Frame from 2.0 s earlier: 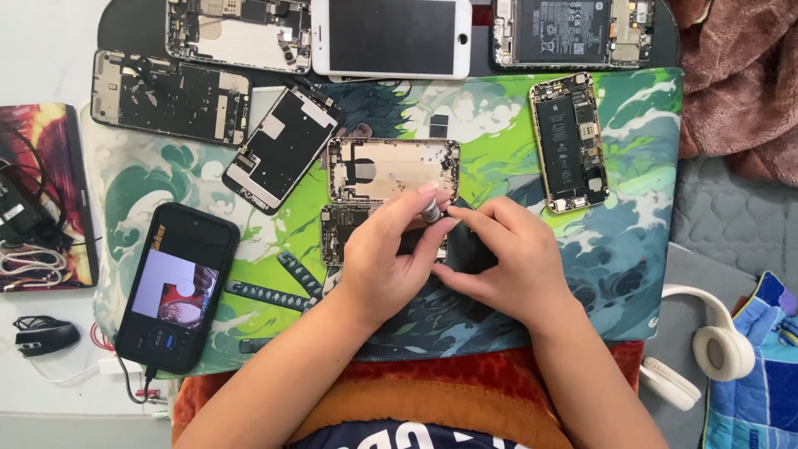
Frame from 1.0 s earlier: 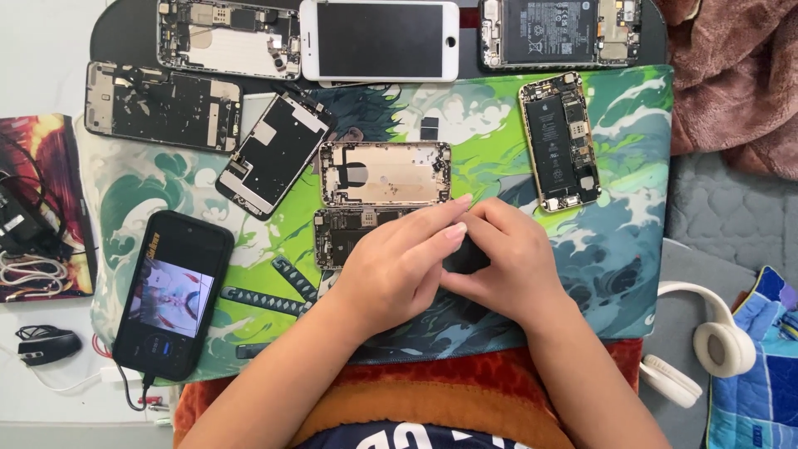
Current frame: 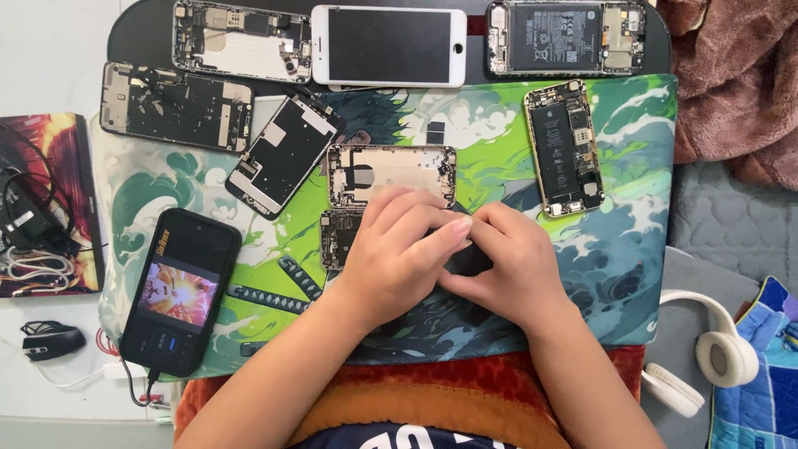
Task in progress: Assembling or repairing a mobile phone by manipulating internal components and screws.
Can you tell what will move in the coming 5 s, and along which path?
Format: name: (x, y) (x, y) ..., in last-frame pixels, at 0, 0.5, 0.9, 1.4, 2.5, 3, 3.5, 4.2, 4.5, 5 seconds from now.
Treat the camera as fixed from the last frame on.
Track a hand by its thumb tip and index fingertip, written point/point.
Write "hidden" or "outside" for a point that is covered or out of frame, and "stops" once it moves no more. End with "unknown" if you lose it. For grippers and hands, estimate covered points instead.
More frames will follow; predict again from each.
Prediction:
left hand: (463, 233)/(476, 221) (454, 239)/(471, 230) (452, 238)/(472, 229) (468, 232)/(468, 210) (465, 233)/(476, 221) (449, 239)/(471, 224) (459, 226)/(462, 212) (377, 185)/(330, 151) (379, 181)/(335, 146) (375, 178)/(308, 139)
right hand: (437, 263)/(456, 233) (437, 258)/(450, 219) (437, 258)/(452, 225) (439, 259)/(456, 228) (439, 259)/(456, 225) (438, 262)/(451, 224) (438, 261)/(462, 234) (433, 263)/(444, 216) (438, 257)/(445, 216) (432, 233)/(435, 208)

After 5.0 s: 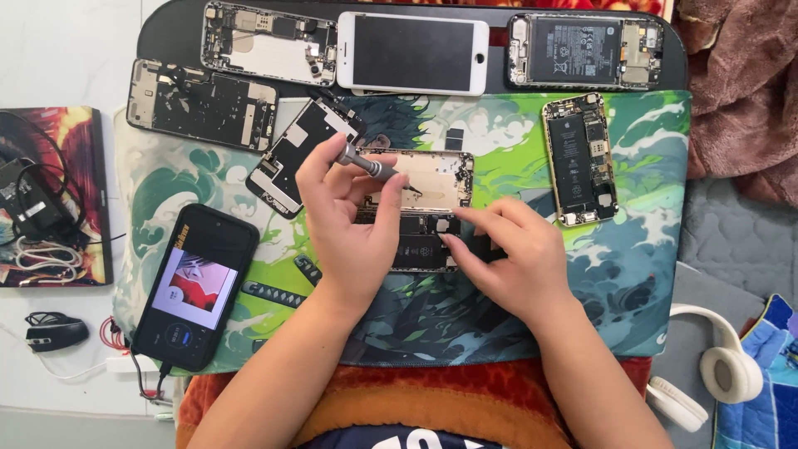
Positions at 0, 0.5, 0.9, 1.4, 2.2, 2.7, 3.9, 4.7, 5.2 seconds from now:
silver precision screwdriver: (374, 168) (357, 165) (358, 165) (365, 173) (367, 172) (367, 171) (442, 230) (454, 243) (462, 252)
left hand: (400, 177)/(339, 136) (377, 169)/(308, 130) (377, 168)/(308, 129) (391, 178)/(323, 137) (393, 177)/(327, 138) (391, 178)/(324, 136) (455, 239)/(437, 205) (477, 260)/(492, 238) (481, 259)/(496, 249)
right hand: (450, 235)/(454, 210) (414, 197)/(414, 197) (416, 197)/(411, 193) (421, 199)/(420, 203) (421, 196)/(423, 201) (423, 205)/(428, 195) (447, 267)/(457, 209) (446, 261)/(467, 222) (450, 265)/(462, 216)

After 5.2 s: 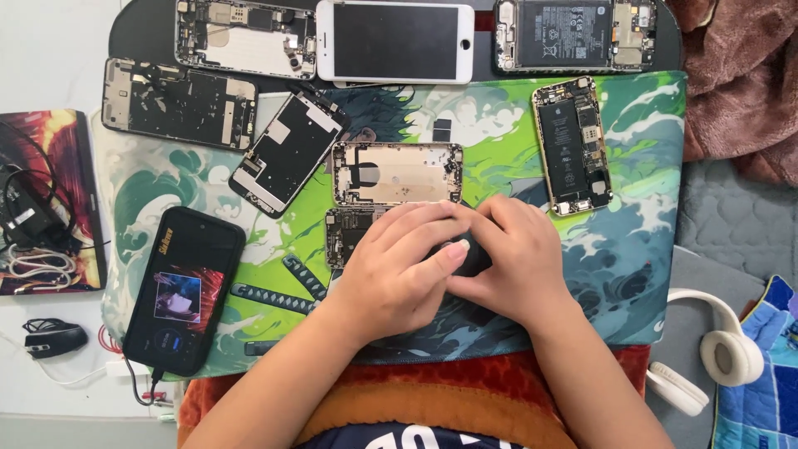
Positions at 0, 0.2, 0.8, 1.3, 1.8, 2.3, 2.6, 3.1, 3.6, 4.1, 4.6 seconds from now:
silver precision screwdriver: (446, 248) (449, 251) (448, 250) (447, 251) (446, 253) (444, 252) (448, 256) (436, 243) (445, 253) (332, 176) (360, 178)
left hand: (466, 255)/(478, 245) (468, 256)/(476, 249) (475, 258)/(477, 245) (462, 252)/(471, 240) (467, 255)/(473, 249) (463, 256)/(473, 251) (463, 257)/(478, 255) (462, 249)/(468, 237) (454, 250)/(478, 249) (357, 186)/(294, 150) (381, 188)/(328, 150)

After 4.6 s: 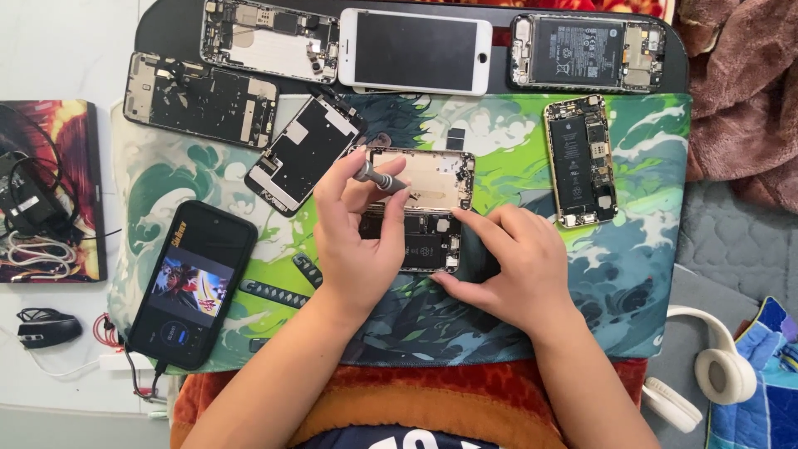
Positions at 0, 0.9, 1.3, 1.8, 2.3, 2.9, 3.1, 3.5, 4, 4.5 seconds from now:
silver precision screwdriver: (385, 181) (416, 209) (424, 215) (421, 214) (426, 218) (443, 238) (443, 237) (446, 241) (447, 245) (452, 245)
left hand: (404, 191)/(358, 152) (432, 222)/(397, 176) (437, 225)/(413, 182) (436, 225)/(412, 184) (438, 225)/(417, 186) (453, 246)/(448, 211) (455, 245)/(450, 211) (456, 247)/(457, 214) (457, 251)/(459, 222) (459, 251)/(463, 222)
right hand: (440, 266)/(455, 212) (444, 234)/(445, 230) (446, 233)/(444, 232) (440, 239)/(443, 226) (441, 239)/(446, 223) (445, 268)/(452, 210) stops

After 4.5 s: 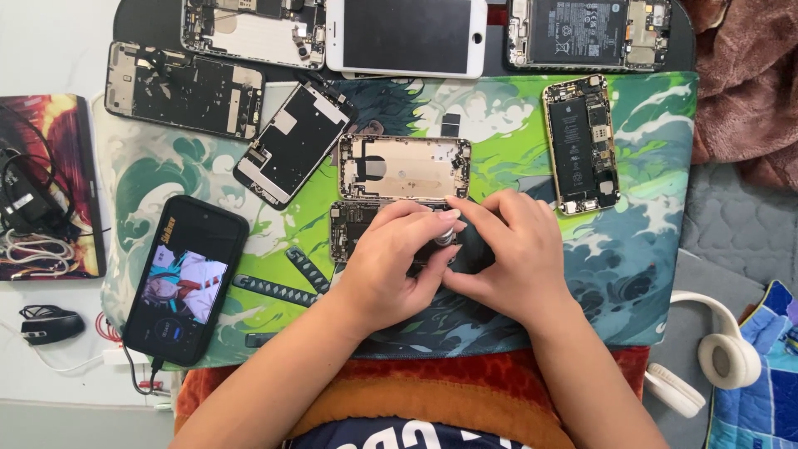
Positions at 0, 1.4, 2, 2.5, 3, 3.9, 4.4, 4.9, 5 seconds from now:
silver precision screwdriver: (445, 236) (452, 256) (453, 256) (454, 257) (455, 263) (366, 177) (382, 190) (389, 192) (390, 193)
left hand: (452, 241)/(455, 212) (460, 258)/(485, 258) (456, 247)/(475, 242) (464, 264)/(484, 257) (461, 257)/(486, 263) (386, 185)/(339, 153) (405, 204)/(342, 153) (411, 205)/(350, 150) (409, 206)/(350, 152)
right hand: (441, 262)/(449, 200) (453, 252)/(451, 202) (446, 250)/(444, 201) (445, 253)/(453, 206) (443, 256)/(448, 200) (432, 259)/(443, 202) (436, 233)/(436, 219) (441, 230)/(438, 223) (442, 230)/(440, 225)

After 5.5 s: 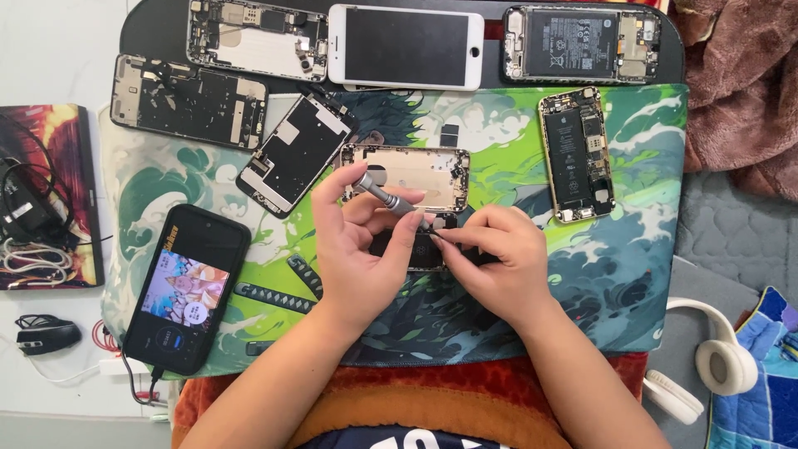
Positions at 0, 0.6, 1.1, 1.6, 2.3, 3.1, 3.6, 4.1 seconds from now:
silver precision screwdriver: (393, 201) (395, 203) (382, 199) (414, 217) (420, 218) hidden hidden hidden
left hand: (416, 215)/(359, 165) (418, 217)/(361, 169) (404, 211)/(347, 161) (431, 231)/(397, 186) (434, 228)/(411, 187) (456, 245)/(474, 230) (467, 240)/(463, 221) (459, 238)/(473, 227)
right hand: (441, 235)/(439, 232) (440, 235)/(439, 224) (435, 269)/(447, 205) (437, 264)/(445, 205) stops

